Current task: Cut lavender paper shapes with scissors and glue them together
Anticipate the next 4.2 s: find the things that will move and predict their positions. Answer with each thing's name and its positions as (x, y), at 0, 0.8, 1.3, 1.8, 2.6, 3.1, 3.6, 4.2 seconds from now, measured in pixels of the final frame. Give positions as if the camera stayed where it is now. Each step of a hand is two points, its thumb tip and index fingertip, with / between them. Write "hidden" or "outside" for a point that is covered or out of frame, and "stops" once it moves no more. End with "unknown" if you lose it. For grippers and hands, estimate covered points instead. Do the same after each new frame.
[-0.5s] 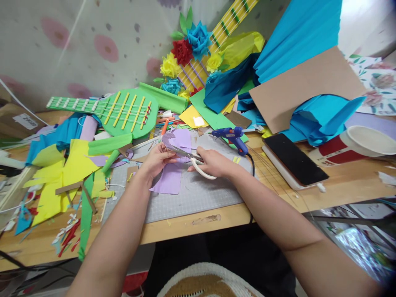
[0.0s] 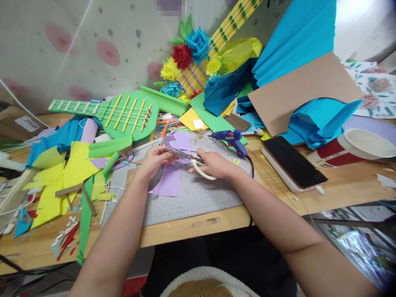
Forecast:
left hand: (175, 154)/(176, 152) (178, 149)/(175, 150) (179, 147)/(177, 148) (179, 148)/(176, 147) (181, 150)/(178, 151) (182, 151)/(179, 151) (182, 150)/(180, 151) (177, 149)/(174, 150)

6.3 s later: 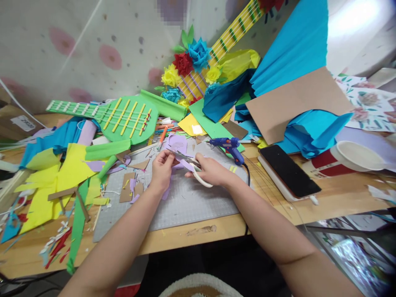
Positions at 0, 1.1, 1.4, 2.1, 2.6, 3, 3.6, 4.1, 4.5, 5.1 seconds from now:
white-handled scissors: (192, 163) (190, 165) (191, 164) (200, 147) (204, 147) (205, 146) (201, 147) (199, 157) (196, 162) (196, 164)
curved cardboard piece covered in lavender paper: (176, 158) (175, 159) (175, 158) (179, 159) (183, 158) (184, 156) (187, 148) (172, 143) (173, 143) (175, 145)
left hand: (177, 153)/(175, 157) (173, 155)/(172, 158) (173, 155)/(172, 158) (178, 154)/(176, 159) (185, 157)/(182, 163) (180, 156)/(177, 154) (186, 157)/(183, 156) (171, 153)/(168, 148) (170, 154)/(168, 147) (169, 156)/(167, 149)
right hand: (186, 176)/(195, 166) (182, 176)/(192, 167) (183, 175)/(192, 166) (192, 156)/(199, 153) (191, 157)/(200, 150) (193, 152)/(202, 150) (190, 159)/(199, 151) (197, 169)/(207, 163) (195, 174)/(204, 167) (194, 175)/(205, 168)

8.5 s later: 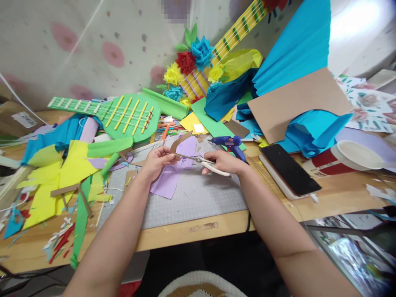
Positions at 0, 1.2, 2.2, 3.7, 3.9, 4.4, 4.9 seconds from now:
curved cardboard piece covered in lavender paper: (177, 143) (169, 137) (166, 137) (167, 141) stops
right hand: (201, 173)/(211, 167) (195, 168)/(206, 166) (193, 168)/(202, 164) (193, 168)/(204, 165) (193, 167)/(203, 165) (196, 170)/(205, 165) (197, 168)/(209, 165)

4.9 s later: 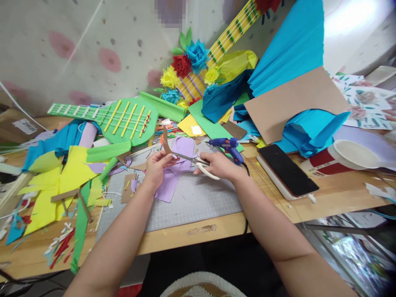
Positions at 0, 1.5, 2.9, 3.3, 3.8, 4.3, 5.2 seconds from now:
left hand: (174, 155)/(171, 156) (172, 153)/(170, 155) (174, 154)/(171, 156) (174, 153)/(171, 156) (176, 155)/(173, 156) (173, 152)/(171, 151) (167, 151)/(167, 146)

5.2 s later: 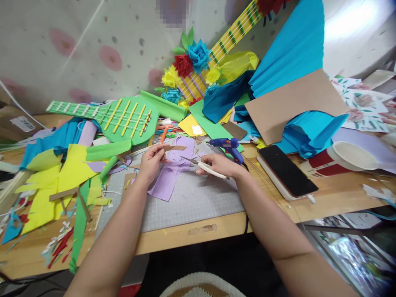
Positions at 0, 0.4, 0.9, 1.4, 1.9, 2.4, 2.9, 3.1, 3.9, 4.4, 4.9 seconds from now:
curved cardboard piece covered in lavender paper: (173, 148) (178, 151) (178, 154) (181, 156) (179, 157) stops
left hand: (168, 150)/(168, 145) (172, 153)/(171, 145) (174, 157)/(172, 143) (173, 157)/(175, 146) (170, 160)/(174, 150) (170, 162)/(175, 153) (171, 162)/(176, 156) (170, 159)/(174, 155) (174, 157)/(172, 157) (174, 159)/(172, 160) (173, 157)/(171, 157)

